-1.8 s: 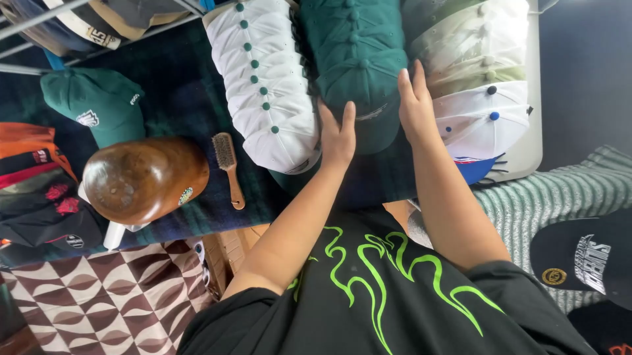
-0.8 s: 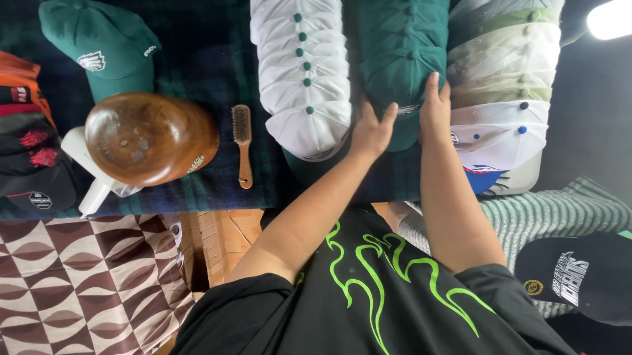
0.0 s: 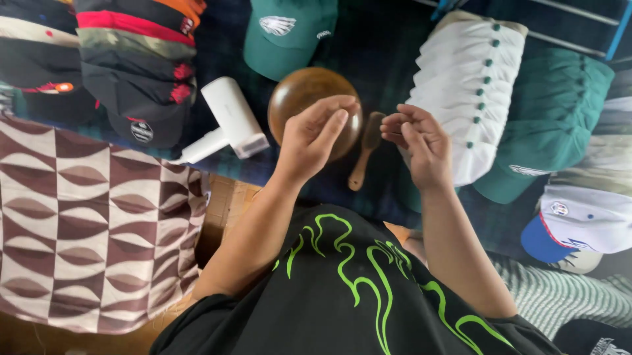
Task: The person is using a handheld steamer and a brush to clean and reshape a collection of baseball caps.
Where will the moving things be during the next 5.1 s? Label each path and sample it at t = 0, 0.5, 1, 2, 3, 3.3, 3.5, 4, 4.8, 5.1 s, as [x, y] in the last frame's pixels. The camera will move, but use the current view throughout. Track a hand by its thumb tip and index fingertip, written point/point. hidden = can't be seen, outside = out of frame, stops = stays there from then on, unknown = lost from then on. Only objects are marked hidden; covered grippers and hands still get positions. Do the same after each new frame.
green baseball cap with white eagle logo: [288, 30] [288, 19] [297, 22] [368, 139] [309, 102] [315, 105] [309, 114] [310, 117] [306, 125] [311, 122]
left hand: [342, 112]/[352, 101] [267, 51]/[251, 58] [268, 50]/[264, 63] [292, 126]/[304, 124] [224, 112]/[238, 109] [249, 118]/[251, 122] [250, 130]/[252, 132] [257, 138]/[251, 142] [301, 173]/[264, 145] [323, 170]/[276, 143]
right hand: [406, 124]/[399, 108] [319, 47]/[314, 33] [374, 125]/[368, 115] [384, 146]/[364, 178] [371, 115]/[368, 84] [369, 94]/[370, 85] [364, 99]/[366, 91] [371, 96]/[360, 85] [313, 84]/[306, 68] [322, 65]/[311, 59]

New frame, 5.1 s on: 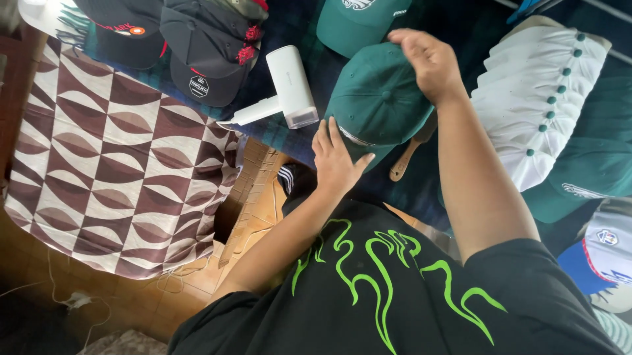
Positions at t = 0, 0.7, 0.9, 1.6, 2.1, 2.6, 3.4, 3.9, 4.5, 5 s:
white handheld steamer: [289, 89] [289, 89] [289, 89] [289, 89] [289, 89] [289, 89] [299, 91] [311, 112] [419, 175] [456, 83]
left hand: [373, 154]/[332, 120] [321, 110]/[326, 95] [337, 57]/[353, 46] [365, 52]/[379, 45] [378, 62]/[392, 48] [358, 46]/[378, 49] [276, 126]/[272, 103] [291, 158]/[292, 138] [324, 170]/[333, 148] [346, 130]/[362, 110]
right hand: [406, 42]/[393, 36] [451, 85]/[434, 69] [448, 100]/[441, 80] [423, 97]/[434, 79] [411, 94]/[421, 73] [421, 107]/[436, 96] [370, 172]/[390, 167] [323, 189]/[338, 171] [391, 171]/[377, 178] [431, 99]/[432, 116]

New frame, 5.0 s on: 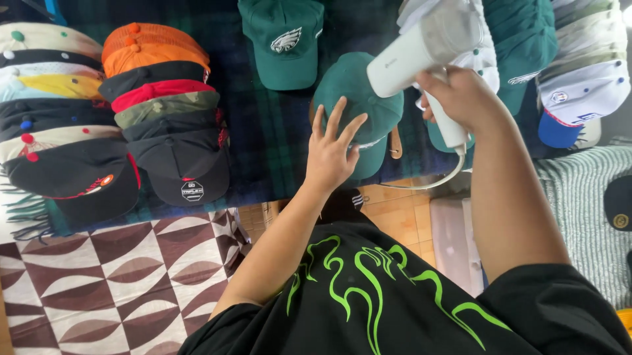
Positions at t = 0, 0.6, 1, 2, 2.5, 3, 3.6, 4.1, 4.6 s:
white handheld steamer: [425, 54] [421, 44] [391, 22] [382, 34] [350, 37] [330, 40] [284, 63] [342, 17] [434, 16]
left hand: [357, 141]/[365, 116] [354, 139]/[367, 117] [354, 140]/[367, 116] [356, 144]/[367, 114] [352, 146]/[366, 117] [355, 150]/[366, 118] [356, 151]/[367, 115] [361, 138]/[367, 111] [372, 101]/[368, 80]
right hand: [420, 75]/[421, 87] [414, 69]/[422, 82] [390, 25]/[406, 41] [378, 56]/[404, 78] [345, 48]/[388, 65] [316, 33]/[348, 10] [277, 71]/[313, 52] [351, 30]/[392, 38] [442, 30]/[437, 42]

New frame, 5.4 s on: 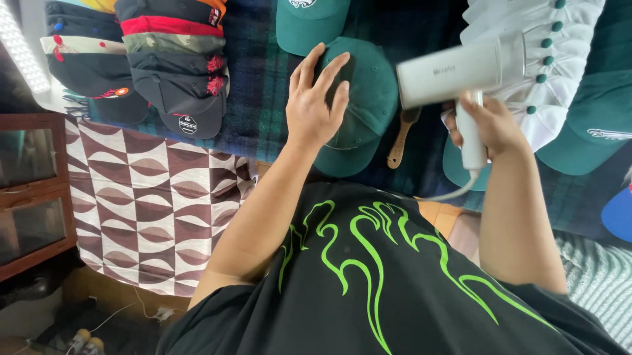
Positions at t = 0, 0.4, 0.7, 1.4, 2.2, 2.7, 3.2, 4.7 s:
white handheld steamer: [462, 74] [463, 65] [450, 120] [432, 154] [363, 188] [381, 189] [357, 166] [370, 156]
left hand: [344, 82]/[346, 56] [344, 82]/[347, 55] [344, 82]/[347, 55] [342, 94]/[343, 61] [295, 148]/[303, 130] [288, 152]/[300, 135] [292, 150]/[302, 136] [289, 149]/[305, 136]
right hand: [460, 93]/[452, 109] [451, 89]/[443, 99] [437, 146]/[433, 149] [408, 171]/[402, 175] [332, 192]/[335, 190] [350, 200]/[354, 189] [338, 166]/[341, 170] [344, 176]/[356, 181]

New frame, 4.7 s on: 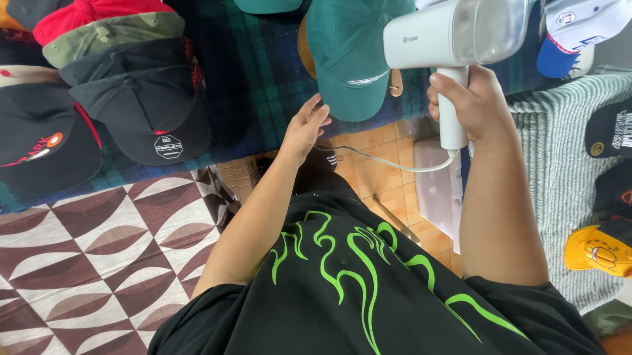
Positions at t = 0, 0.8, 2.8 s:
white handheld steamer: [454, 39] [419, 55] [266, 59]
left hand: [325, 106]/[319, 96] [340, 113]/[331, 88] [291, 86]/[287, 78]
right hand: [432, 76]/[436, 80] [387, 96]/[393, 111] unknown

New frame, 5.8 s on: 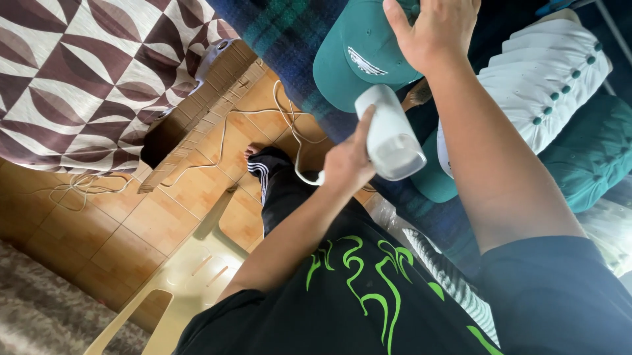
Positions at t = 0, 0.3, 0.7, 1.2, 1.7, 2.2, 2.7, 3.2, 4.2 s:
green baseball cap with white eagle logo: [367, 51] [367, 51] [367, 51] [367, 51] [367, 51] [367, 51] [367, 51] [367, 51] [449, 6]
white handheld steamer: [389, 132] [404, 133] [325, 123] [306, 72] [297, 49] outside outside outside outside
left hand: [382, 158]/[370, 107] [385, 159]/[389, 109] [336, 148]/[310, 109] [324, 91]/[317, 96] [306, 66]/[304, 73] [289, 1]/[286, 6] outside [319, 6]/[299, 12] outside

